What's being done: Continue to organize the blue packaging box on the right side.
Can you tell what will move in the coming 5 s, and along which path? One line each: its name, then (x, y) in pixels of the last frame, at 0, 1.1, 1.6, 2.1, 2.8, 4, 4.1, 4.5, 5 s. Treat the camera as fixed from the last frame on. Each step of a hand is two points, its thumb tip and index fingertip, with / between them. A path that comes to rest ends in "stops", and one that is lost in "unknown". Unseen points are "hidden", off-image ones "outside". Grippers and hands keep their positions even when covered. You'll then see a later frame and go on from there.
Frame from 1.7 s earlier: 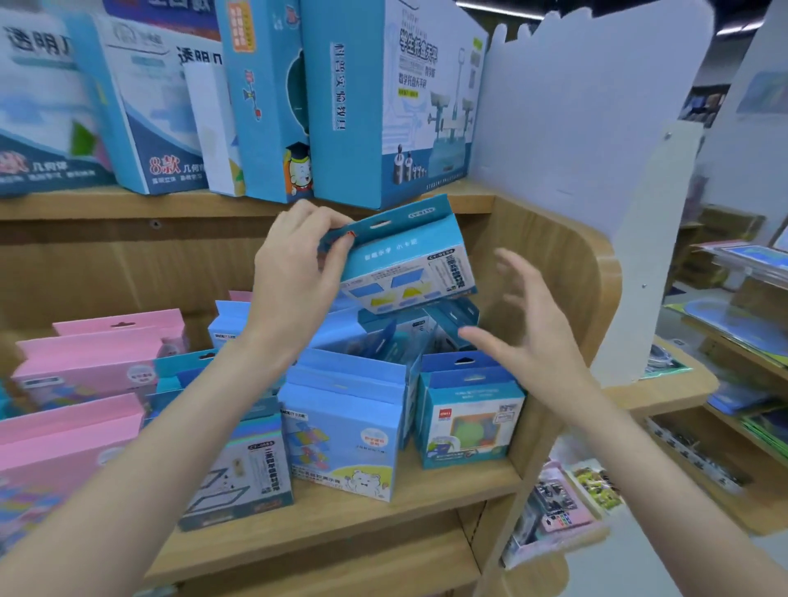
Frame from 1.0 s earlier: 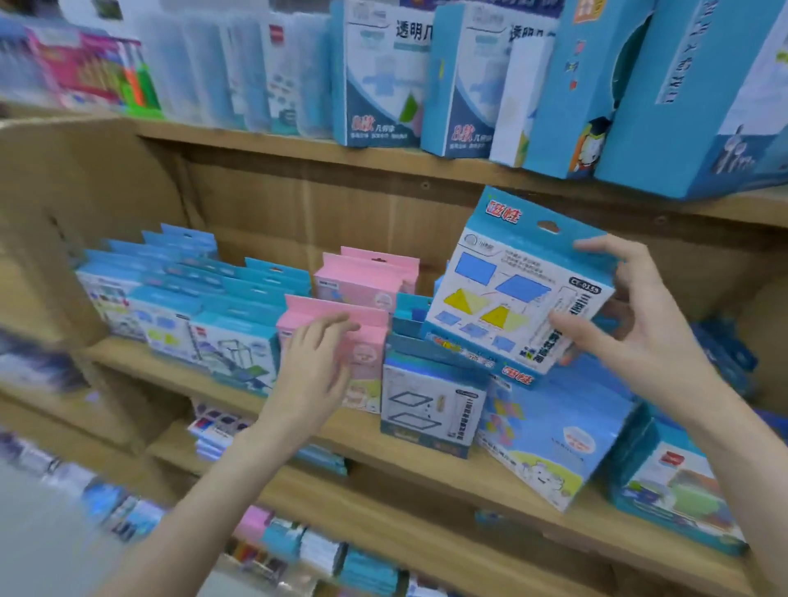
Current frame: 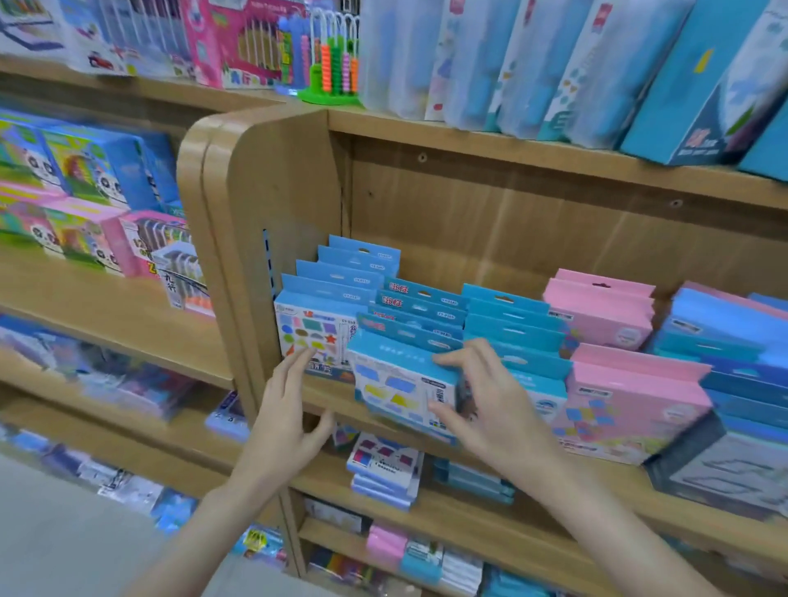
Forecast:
teal box with yellow triangles and blue parallelograms: (401, 379) (405, 372) (418, 368) stops
teal box with cube frame picture: hidden hidden (727, 354) (694, 336) outside (509, 408) (495, 405) stops
left hand: (336, 405)/(317, 347) (396, 393)/(395, 328) (576, 374)/(595, 337) (674, 380)/(630, 360) (680, 377)/(641, 353) (465, 408)/(448, 318) (465, 412)/(453, 328) (444, 411)/(451, 330) (414, 390)/(453, 330)
right hand: (425, 403)/(431, 363) (515, 397)/(538, 351) (786, 369)/outside (739, 314)/(722, 316) outside (565, 368)/(556, 368) (540, 373)/(534, 369) (526, 438)/(548, 367) (521, 430)/(539, 368)

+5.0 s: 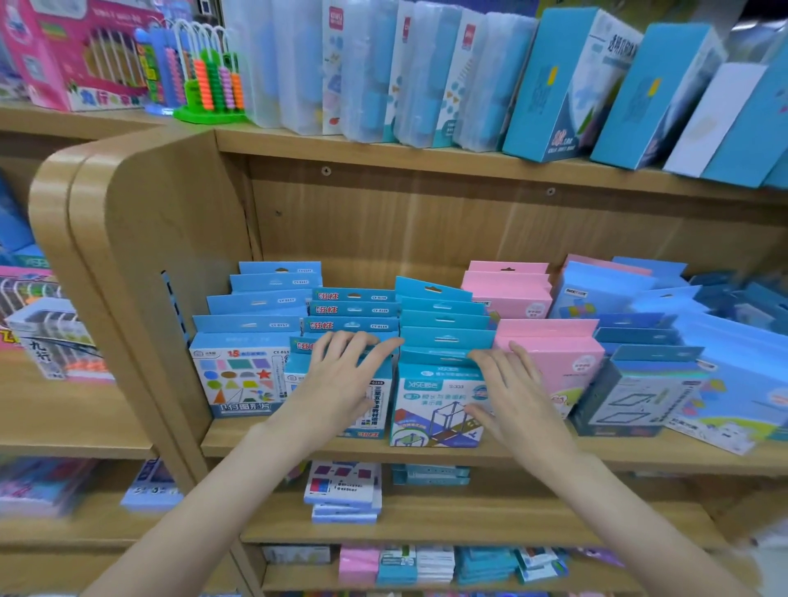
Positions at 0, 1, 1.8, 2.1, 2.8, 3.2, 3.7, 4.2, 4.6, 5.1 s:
pink box with colored squares: (506, 295) (506, 295) (500, 299) (516, 302) (499, 311) stops
pink box with colored squares: (508, 267) (508, 267) (508, 267) (508, 267) (518, 280) (509, 286) (524, 294) stops
light blue box with colored squares: (597, 291) (597, 291) (597, 291) (597, 291) (597, 291) (597, 291) (597, 291) (598, 293) (588, 277) outside
left hand: (362, 405)/(389, 338) (481, 399)/(459, 313) (461, 392)/(465, 315) (463, 390)/(467, 314) (491, 390)/(497, 306) (498, 396)/(488, 317) (537, 364)/(499, 305) (591, 364)/(563, 306) (578, 367)/(559, 316) (633, 347)/(613, 293)
right hand: (467, 416)/(472, 357) (551, 282)/(549, 257) (531, 274)/(513, 269) (551, 270)/(536, 272) (528, 265)/(517, 249) (527, 267)/(508, 274) (558, 274)/(539, 266) (611, 288)/(609, 267) (620, 244)/(608, 243) outside

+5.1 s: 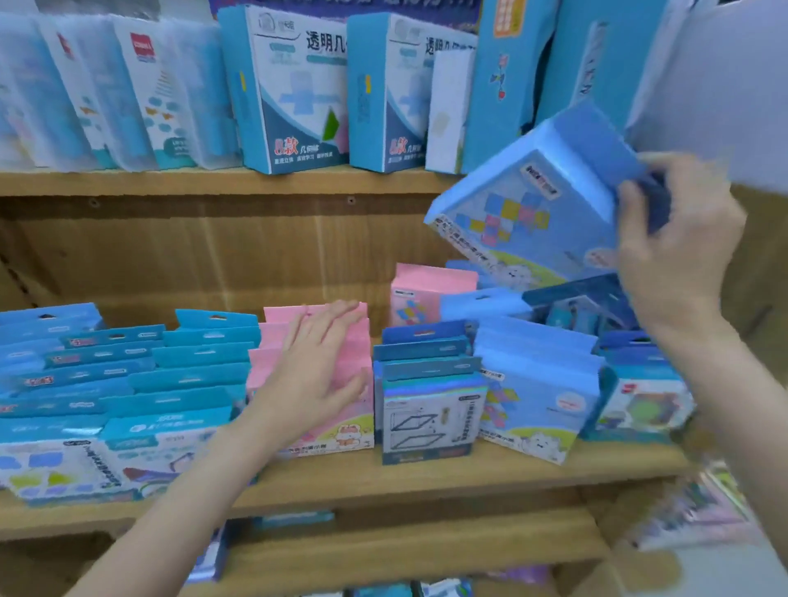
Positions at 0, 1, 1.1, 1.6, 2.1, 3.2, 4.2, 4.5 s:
light blue box with colored squares: (542, 209) (557, 428) (565, 427) (559, 420) (594, 405) (574, 417) (548, 411) (548, 411)
blue box with assorted colorful shapes: hidden hidden hidden hidden hidden (671, 248) (485, 375) (279, 429)
left hand: (371, 370)/(367, 309) (422, 425)/(447, 357) (422, 424)/(447, 358) (442, 406)/(464, 335) (542, 414)/(510, 317) (536, 415)/(506, 340) (312, 442)/(296, 393) (72, 502)/(64, 448)
right hand: (632, 185)/(629, 175) (550, 459)/(561, 373) (559, 456)/(572, 373) (549, 432)/(547, 349) (547, 431)/(529, 353) (717, 219)/(739, 200) (462, 311)/(454, 319) (238, 362)/(226, 364)

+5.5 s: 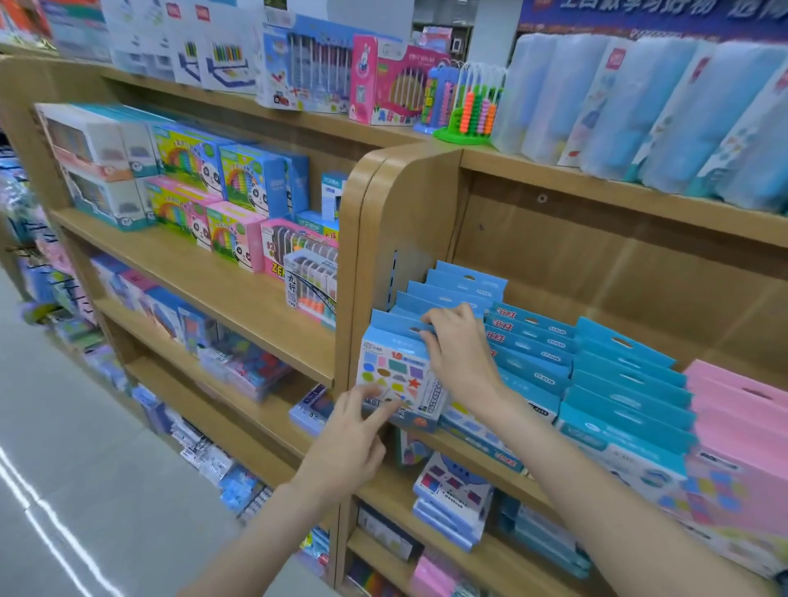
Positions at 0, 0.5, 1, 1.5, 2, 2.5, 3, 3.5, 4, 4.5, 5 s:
blue box with assorted colorful shapes: (401, 369) (414, 361) stops
pink box with colored squares: outside outside outside outside outside (783, 373) (757, 373) stops
left hand: (381, 433)/(399, 394) (392, 423)/(415, 379) (413, 390)/(428, 362) (750, 472)/outside outside outside outside outside outside outside outside
right hand: (420, 324)/(420, 322) (436, 343)/(455, 314) (539, 433)/(577, 362) outside outside outside outside outside outside outside unknown

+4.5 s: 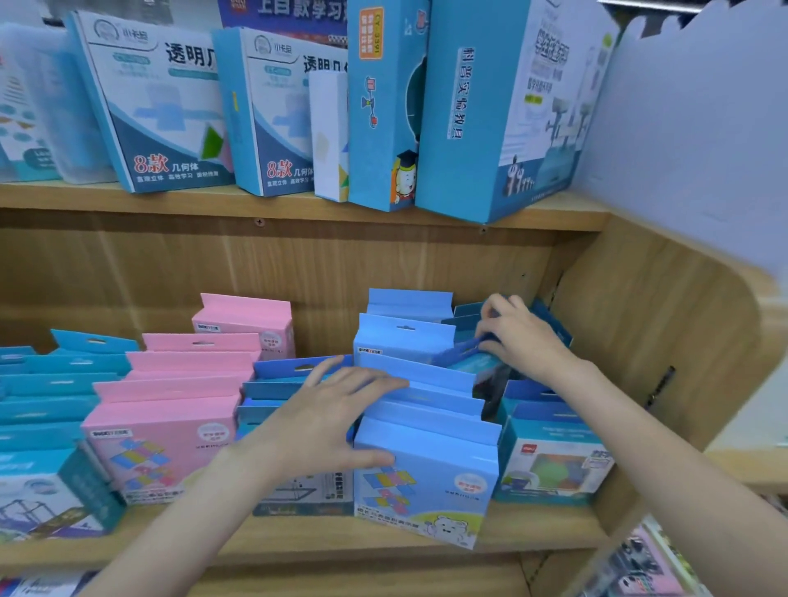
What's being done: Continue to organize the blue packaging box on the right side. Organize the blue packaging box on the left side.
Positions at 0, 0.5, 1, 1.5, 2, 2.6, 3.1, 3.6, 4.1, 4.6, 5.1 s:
light blue box with colored squares: (425, 478) (426, 461) stops
teal window box with dark blue tab: (474, 363) (551, 274) (566, 476) (554, 483) stops
dark teal holographic box with rectangle drawings: (498, 361) (498, 361) (498, 361) (498, 361) (493, 354) (486, 304) (513, 317) (258, 505) (278, 492) (257, 481) (273, 467)
left hand: (397, 459)/(411, 377) (405, 444)/(400, 377) (403, 442)/(394, 377) (409, 452)/(400, 373) (452, 454)/(440, 354) (428, 447)/(420, 363) (343, 392)/(340, 361) (181, 463)/(204, 418) (228, 494)/(205, 420) (213, 459)/(205, 411) (387, 381)/(385, 355)
right hand: (475, 337)/(476, 334) (622, 236)/(614, 231) (596, 429)/(599, 438) (541, 482)/(563, 422) (509, 331)/(506, 297) (515, 264)/(511, 261) (592, 270)/(584, 261) (309, 445)/(319, 447) (313, 502)/(330, 422) (289, 483)/(320, 396) (534, 351)/(556, 343)

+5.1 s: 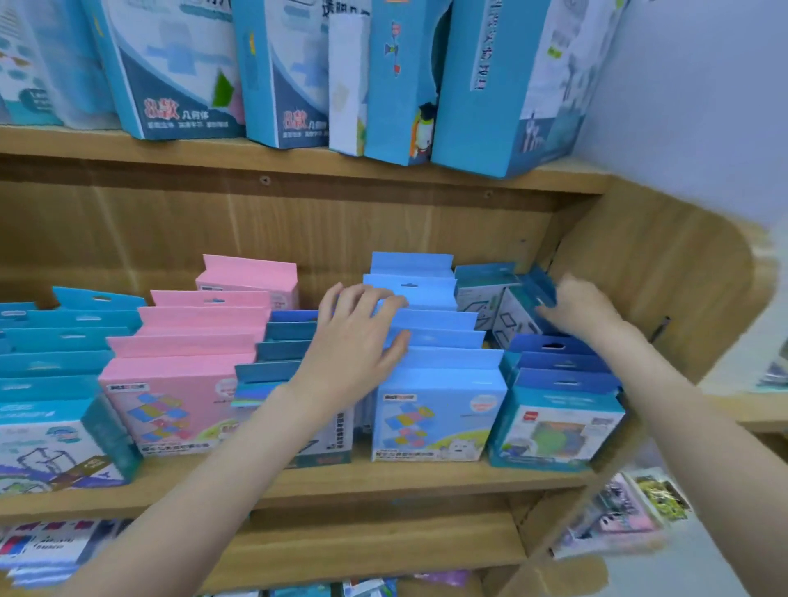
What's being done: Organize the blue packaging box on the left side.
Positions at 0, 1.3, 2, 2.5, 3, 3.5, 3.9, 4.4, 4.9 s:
dark teal holographic box with rectangle drawings: (295, 412) (311, 378) (300, 347) stops
dark teal holographic box with rectangle drawings: (521, 314) (329, 447) (319, 416) (325, 425) stops
dark teal holographic box with rectangle drawings: (542, 289) (542, 289) (542, 289) (542, 289) (524, 308) (527, 311) (529, 312) (543, 274) (498, 316)
left hand: (404, 331)/(398, 310) (278, 392)/(294, 345) (234, 389)/(248, 358) (326, 358)/(331, 326) (416, 345)/(403, 312) (419, 337)/(408, 310) (450, 323)/(439, 301) (440, 320)/(440, 297) (437, 320)/(438, 297)
right hand: (535, 310)/(555, 302) (360, 397)/(371, 403) (361, 366)/(369, 359) (452, 319)/(454, 306) (519, 308)/(529, 263) (506, 300)/(526, 272) (520, 317)/(527, 270) (548, 268)/(542, 219) (492, 324)/(482, 282)

